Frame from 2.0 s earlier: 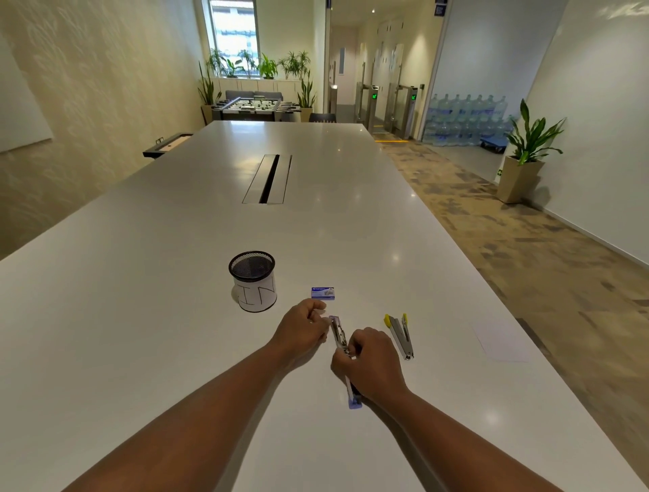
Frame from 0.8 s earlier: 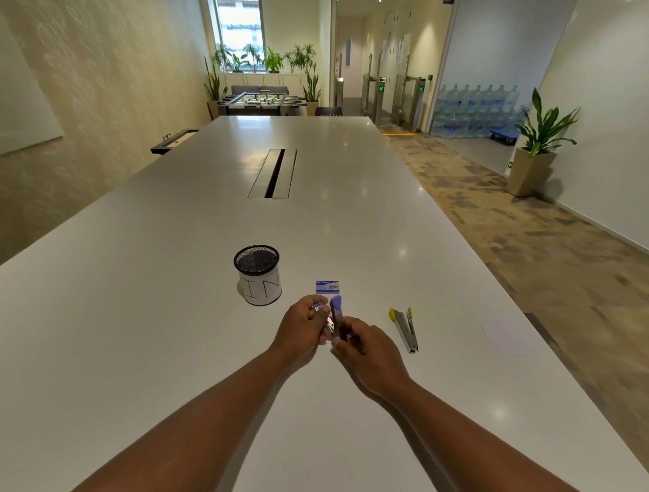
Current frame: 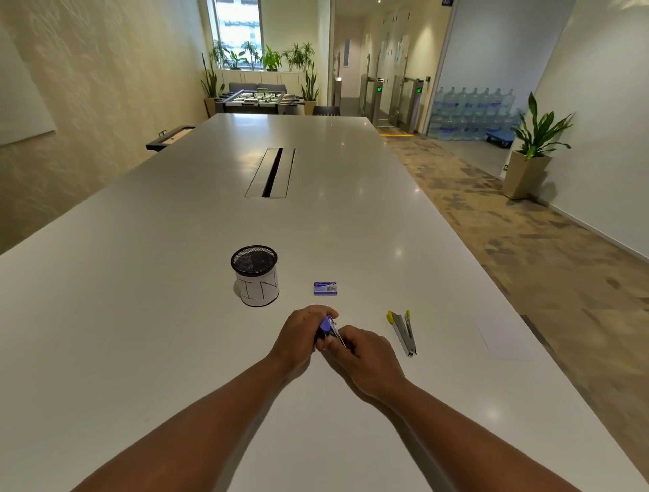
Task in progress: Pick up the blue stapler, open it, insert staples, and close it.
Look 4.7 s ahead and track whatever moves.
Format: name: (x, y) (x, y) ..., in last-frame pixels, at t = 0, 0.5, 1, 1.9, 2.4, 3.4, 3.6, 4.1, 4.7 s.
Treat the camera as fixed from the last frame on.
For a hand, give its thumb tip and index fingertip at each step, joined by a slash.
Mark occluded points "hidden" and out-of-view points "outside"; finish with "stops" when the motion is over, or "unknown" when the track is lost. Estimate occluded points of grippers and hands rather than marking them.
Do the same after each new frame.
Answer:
blue stapler: (333, 331) (338, 341) (338, 343) (339, 347) (338, 346) (338, 346) (338, 346) (337, 338) (420, 328)
left hand: (322, 312)/(338, 318) (333, 311)/(327, 331) (332, 310)/(324, 330) (333, 311)/(324, 336) (330, 312)/(320, 336) (330, 310)/(321, 334) (331, 309)/(322, 333) (330, 307)/(333, 326) (364, 319)/(371, 330)
right hand: (328, 336)/(342, 356) (329, 342)/(342, 350) (329, 343)/(343, 356) (333, 345)/(345, 358) (331, 345)/(346, 359) (331, 345)/(346, 359) (331, 345)/(346, 360) (328, 344)/(340, 348) (409, 336)/(410, 333)

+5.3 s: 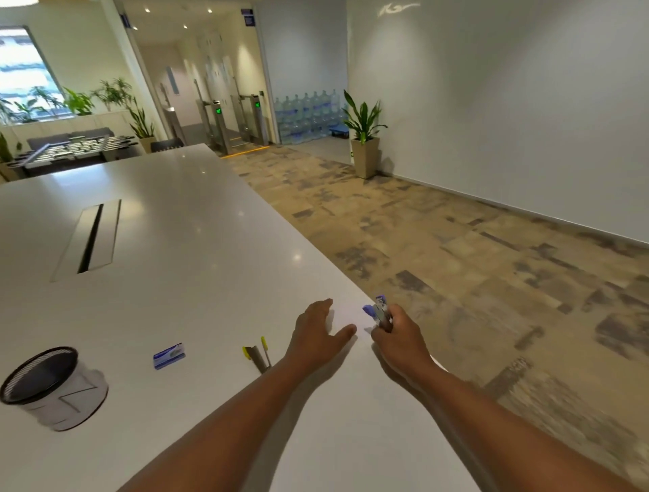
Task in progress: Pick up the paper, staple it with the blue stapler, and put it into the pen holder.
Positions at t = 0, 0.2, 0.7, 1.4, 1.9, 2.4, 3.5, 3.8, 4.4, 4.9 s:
blue stapler: (381, 317) (384, 315) (360, 309) (196, 364) (174, 386) (198, 360) (196, 356) (192, 359) (192, 358) (200, 354)
small white paper: (343, 320) (349, 319) (306, 313) (136, 379) (125, 382) (148, 396) (140, 403) (135, 408) (142, 410) (144, 407)
left hand: (354, 326)/(330, 300) (362, 328)/(337, 305) (305, 321)/(301, 308) (132, 366)/(119, 357) (150, 372)/(141, 371) (142, 376)/(140, 356) (139, 381)/(135, 369) (141, 382)/(137, 370) (137, 367)/(149, 375) (140, 371)/(148, 382)
right hand: (374, 329)/(376, 320) (376, 331)/(377, 323) (332, 314)/(340, 325) (159, 391)/(163, 378) (144, 408)/(145, 382) (161, 375)/(156, 378) (160, 369)/(168, 380) (154, 366)/(155, 383) (163, 373)/(161, 383) (170, 372)/(170, 378)

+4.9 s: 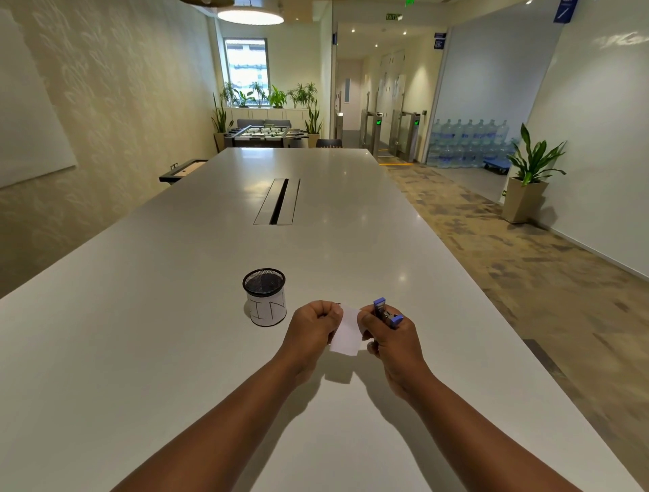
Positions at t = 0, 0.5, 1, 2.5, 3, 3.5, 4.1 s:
blue stapler: (386, 315) (365, 320) (383, 309) (375, 325) (380, 327) (355, 346) (353, 346)
small white paper: (347, 333) (341, 353) (351, 337) (342, 321) (346, 313) (337, 305) (347, 313)
left hand: (340, 307)/(343, 318) (344, 320)/(343, 331) (328, 334)/(328, 341) (336, 313)/(342, 315) (336, 311)/(335, 313) (322, 301)/(325, 295) (330, 306)/(335, 304)
right hand: (361, 318)/(360, 322) (354, 327)/(356, 339) (367, 319)/(366, 325) (352, 326)/(354, 323) (351, 323)/(359, 329) (344, 323)/(341, 328) (340, 320)/(338, 316)

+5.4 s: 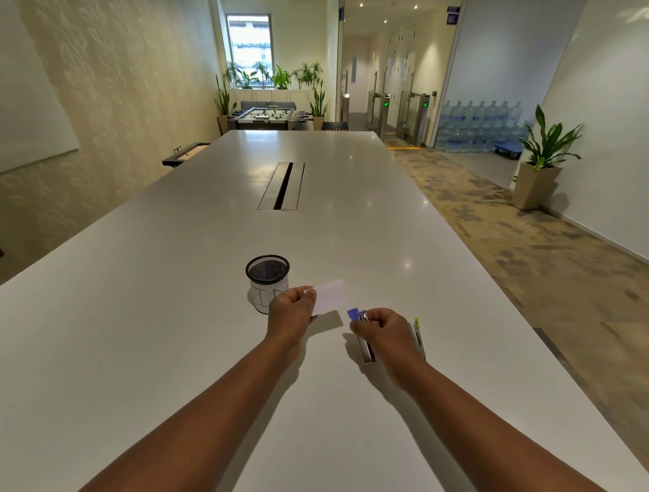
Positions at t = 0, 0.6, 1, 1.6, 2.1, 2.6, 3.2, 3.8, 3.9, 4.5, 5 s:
small white paper: (328, 297) (334, 295) (338, 292) (356, 276) (350, 283) (349, 284) (349, 288) (348, 288) (347, 288) (340, 292) (333, 296)
left hand: (312, 291)/(316, 289) (318, 289)/(322, 288) (323, 287)/(326, 286) (347, 286)/(342, 277) (341, 293)/(344, 277) (351, 295)/(346, 279) (350, 297)/(343, 283) (344, 297)/(340, 284) (347, 297)/(341, 284) (341, 304)/(334, 289) (323, 298)/(322, 289)
right hand: (353, 326)/(359, 326) (349, 322)/(371, 330) (351, 312)/(356, 290) (357, 293)/(358, 296) (354, 301)/(354, 288) (359, 298)/(352, 286) (362, 301)/(355, 291) (362, 300)/(354, 290) (360, 300)/(352, 290) (354, 305)/(347, 295) (352, 301)/(345, 298)

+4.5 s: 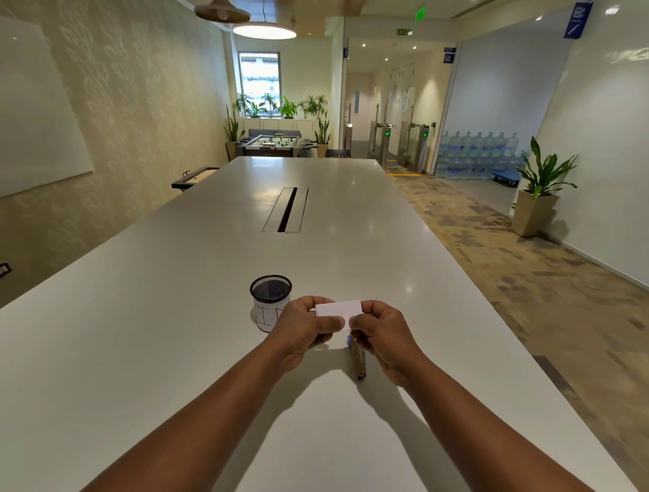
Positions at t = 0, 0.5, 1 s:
small white paper: (340, 311) (333, 315) (309, 292)
left hand: (341, 322)/(334, 308) (324, 317)/(323, 308) (273, 345)/(278, 341)
right hand: (353, 324)/(347, 314) (352, 320)/(345, 317) (328, 291)/(316, 286)

